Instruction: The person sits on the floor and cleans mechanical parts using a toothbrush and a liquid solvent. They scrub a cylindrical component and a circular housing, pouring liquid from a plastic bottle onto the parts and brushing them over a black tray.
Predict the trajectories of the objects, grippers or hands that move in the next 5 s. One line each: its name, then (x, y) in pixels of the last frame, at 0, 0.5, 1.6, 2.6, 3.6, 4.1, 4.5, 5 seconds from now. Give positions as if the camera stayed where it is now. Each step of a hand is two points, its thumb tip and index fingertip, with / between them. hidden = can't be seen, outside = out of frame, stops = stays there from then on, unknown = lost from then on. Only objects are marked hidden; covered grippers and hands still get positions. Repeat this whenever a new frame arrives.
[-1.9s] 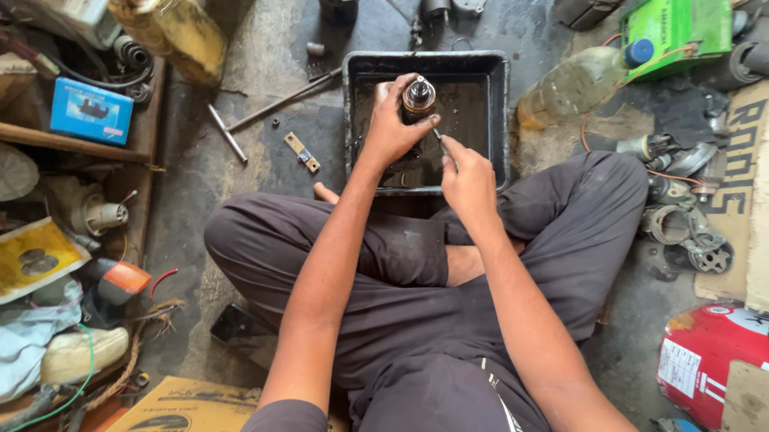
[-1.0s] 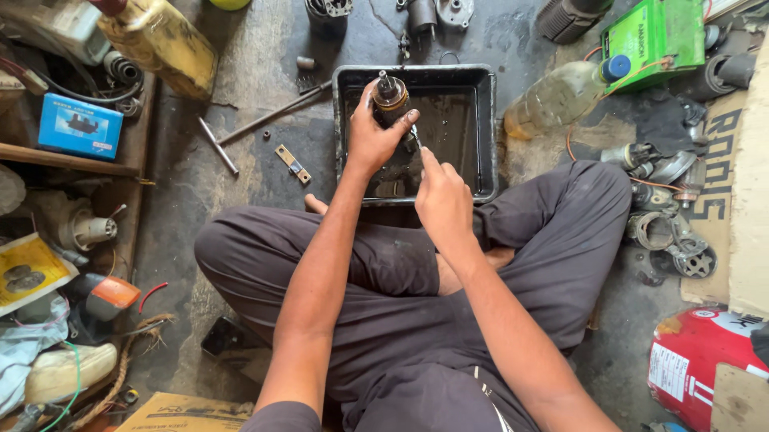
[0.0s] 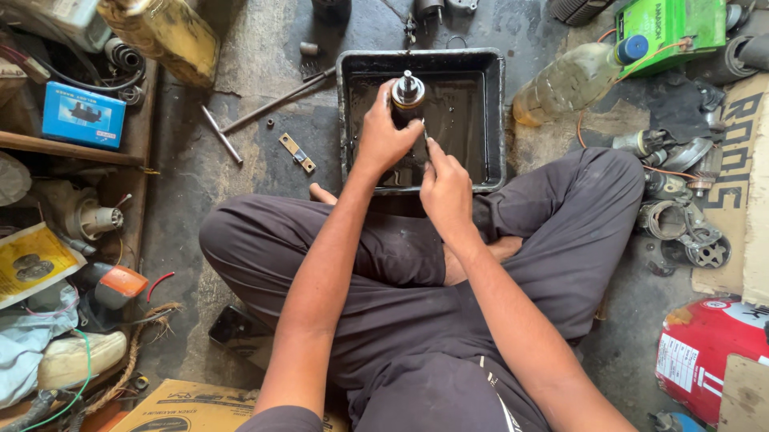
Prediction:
cylindrical metal motor armature: (407, 102) (400, 101) (381, 94) (379, 113) (386, 113) (407, 118) stops
white toothbrush: (427, 144) (423, 148) (412, 118) (464, 177) (465, 189) stops
clear plastic bottle with blue cap: (573, 84) (573, 84) (573, 84) (573, 84) (601, 89) (594, 116) (604, 111) (604, 122)
left hand: (422, 117)/(402, 76) (425, 107)/(396, 78) (401, 91)/(377, 75) (357, 81)/(376, 78) (382, 100)/(387, 91) (426, 123)/(414, 94) (425, 114)/(419, 103) (424, 120)/(428, 108)
right hand: (429, 163)/(430, 138) (423, 174)/(425, 147) (413, 160)/(415, 124) (471, 184)/(472, 173) (604, 102)/(599, 69) (543, 132)/(609, 83) (560, 129)/(633, 80) (557, 141)/(642, 88)

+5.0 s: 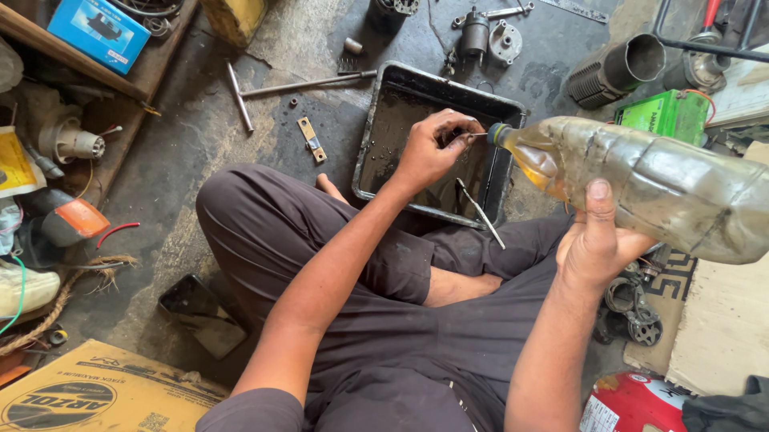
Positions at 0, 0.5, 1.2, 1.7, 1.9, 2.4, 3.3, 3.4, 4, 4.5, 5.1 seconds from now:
clear plastic bottle with blue cap: (642, 185) (648, 188) (651, 198) (643, 199) (643, 200) (642, 206) (664, 209) (661, 215) (647, 183) (652, 175) (654, 191)
left hand: (467, 140)/(474, 131) (475, 139)/(474, 118) (474, 160)/(470, 121) (475, 162)/(468, 129) (474, 157)/(466, 128) (468, 157)/(465, 123) (470, 142)/(454, 110) (462, 134)/(452, 108) (428, 112)/(449, 121) (442, 116)/(461, 124) (440, 117)/(455, 121)
right hand: (596, 189)/(672, 167) (609, 194)/(683, 174) (600, 200)/(683, 181) (587, 202)/(658, 184) (587, 200)/(657, 182) (586, 206)/(657, 190) (612, 215)/(693, 204) (610, 210)/(696, 196) (593, 191)/(668, 173) (594, 181)/(676, 166) (594, 191)/(673, 176)

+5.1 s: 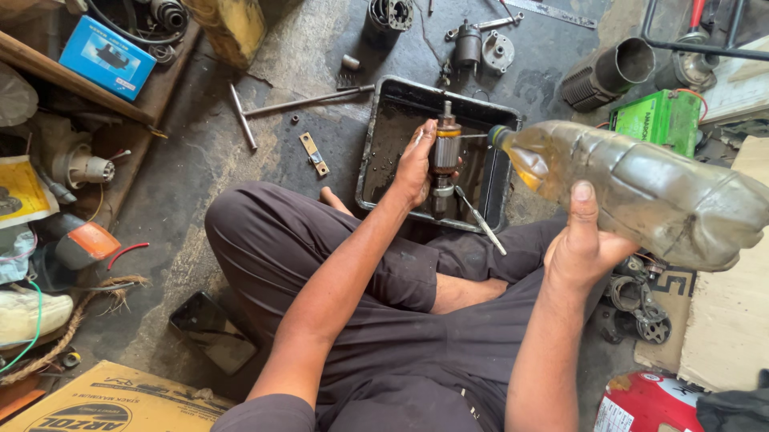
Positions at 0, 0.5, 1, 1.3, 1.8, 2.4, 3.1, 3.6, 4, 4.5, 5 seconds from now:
cylindrical metal motor armature: (446, 155) (440, 152) (436, 149) (435, 148) (433, 147) (430, 144) (427, 143) (423, 138) (419, 137) (439, 155) (440, 155)
clear plastic bottle with blue cap: (634, 187) (624, 193) (602, 202) (606, 201) (604, 201) (604, 212) (603, 214) (604, 219) (606, 222) (644, 237) (635, 232)
left hand: (429, 125)/(444, 128) (421, 122)/(439, 120) (419, 120)/(432, 111) (418, 119)/(430, 110) (415, 116)/(433, 117) (415, 112)/(430, 119) (402, 110)/(423, 109) (396, 108)/(420, 111) (387, 106)/(413, 109) (422, 127)/(446, 143) (423, 127)/(441, 144)
right hand: (578, 189)/(653, 172) (566, 196)/(637, 176) (550, 207)/(616, 188) (553, 206)/(620, 188) (553, 207)/(622, 190) (549, 216)/(617, 192) (549, 221)/(620, 197) (548, 223)/(613, 198) (548, 228)/(611, 204) (593, 243)/(687, 228) (587, 241)/(684, 226)

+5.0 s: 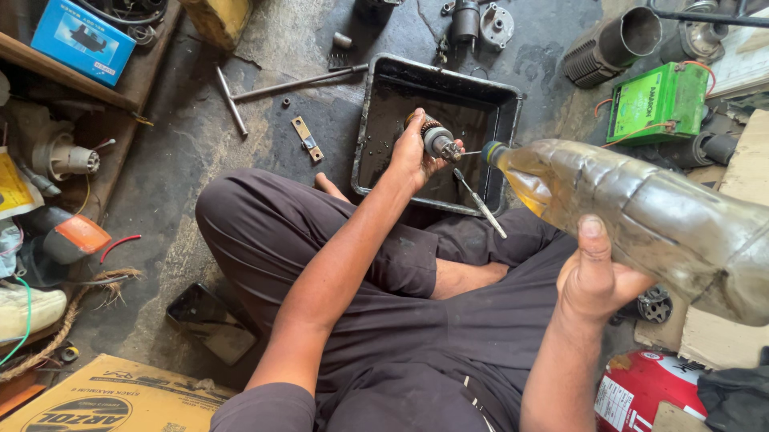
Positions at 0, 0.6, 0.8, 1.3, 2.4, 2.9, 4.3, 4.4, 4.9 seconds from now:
cylindrical metal motor armature: (436, 139) (437, 137) (438, 127) (432, 123) (432, 134) (444, 123) (456, 134) stops
clear plastic bottle with blue cap: (640, 216) (635, 192) (630, 198) (632, 204) (619, 188) (647, 175) (662, 191) stops
left hand: (419, 110)/(437, 128) (442, 116)/(444, 124) (456, 122)/(441, 109) (458, 118)/(416, 109) (447, 111)/(419, 116) (468, 136)/(446, 106) (472, 138)/(476, 131) stops
right hand: (590, 227)/(692, 208) (576, 199)/(667, 180) (572, 203)/(660, 182) (577, 210)/(666, 190) (556, 194)/(641, 177) (595, 180)/(696, 166) (613, 192)/(709, 181) stops

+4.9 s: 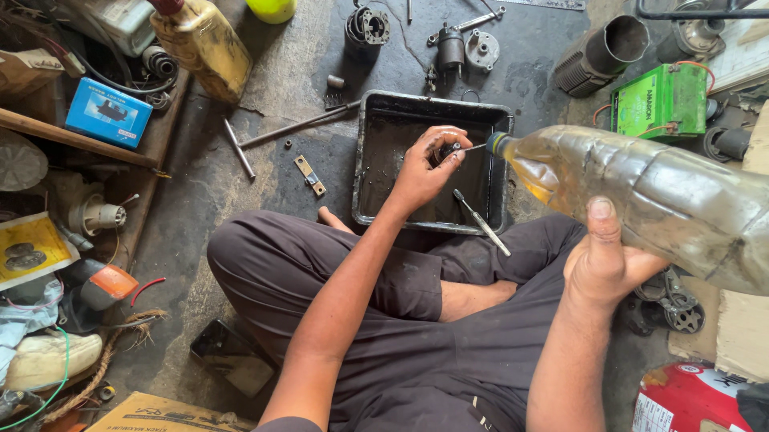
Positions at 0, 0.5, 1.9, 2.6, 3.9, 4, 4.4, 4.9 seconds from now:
cylindrical metal motor armature: (446, 150) (445, 152) (452, 149) (445, 148) (418, 150) (419, 149) (437, 150) (451, 151)
clear plastic bottle with blue cap: (644, 202) (641, 205) (639, 201) (645, 204) (612, 198) (608, 197) (620, 197) (532, 165)
left hand: (461, 155)/(463, 145) (460, 156)/(461, 146) (447, 133)/(461, 137) (460, 164)/(444, 127) (384, 121)/(422, 119) (384, 124)/(414, 114) (429, 123)/(436, 131) (465, 150)/(455, 140)
right hand: (599, 206)/(696, 185) (590, 208)/(687, 188) (598, 207)/(694, 196) (598, 210)/(684, 192) (555, 207)/(626, 182) (554, 207)/(622, 180) (556, 193)/(614, 162) (482, 94)/(529, 47)

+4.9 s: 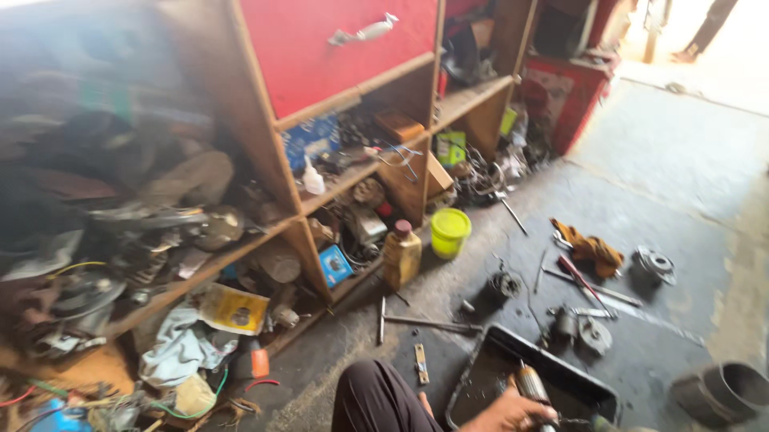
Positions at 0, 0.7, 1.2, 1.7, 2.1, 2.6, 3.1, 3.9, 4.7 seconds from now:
cylindrical metal motor armature: (533, 394) (532, 368) (545, 381) (516, 360) (527, 374) (527, 370) (526, 340) (505, 350) (501, 368)
clear plastic bottle with blue cap: (608, 426) hidden hidden outside outside outside outside outside outside
left hand: (547, 398)/(539, 385) (545, 364)/(544, 369) (537, 351)/(535, 349) (535, 385)/(524, 353) (540, 398)/(537, 362) (540, 390)/(534, 353) (540, 366)/(530, 324) (519, 347)/(507, 331) (510, 341)/(487, 341)
right hand: (571, 349)/(611, 334) (554, 328)/(590, 308) (576, 302)/(620, 283) outside outside outside outside outside outside

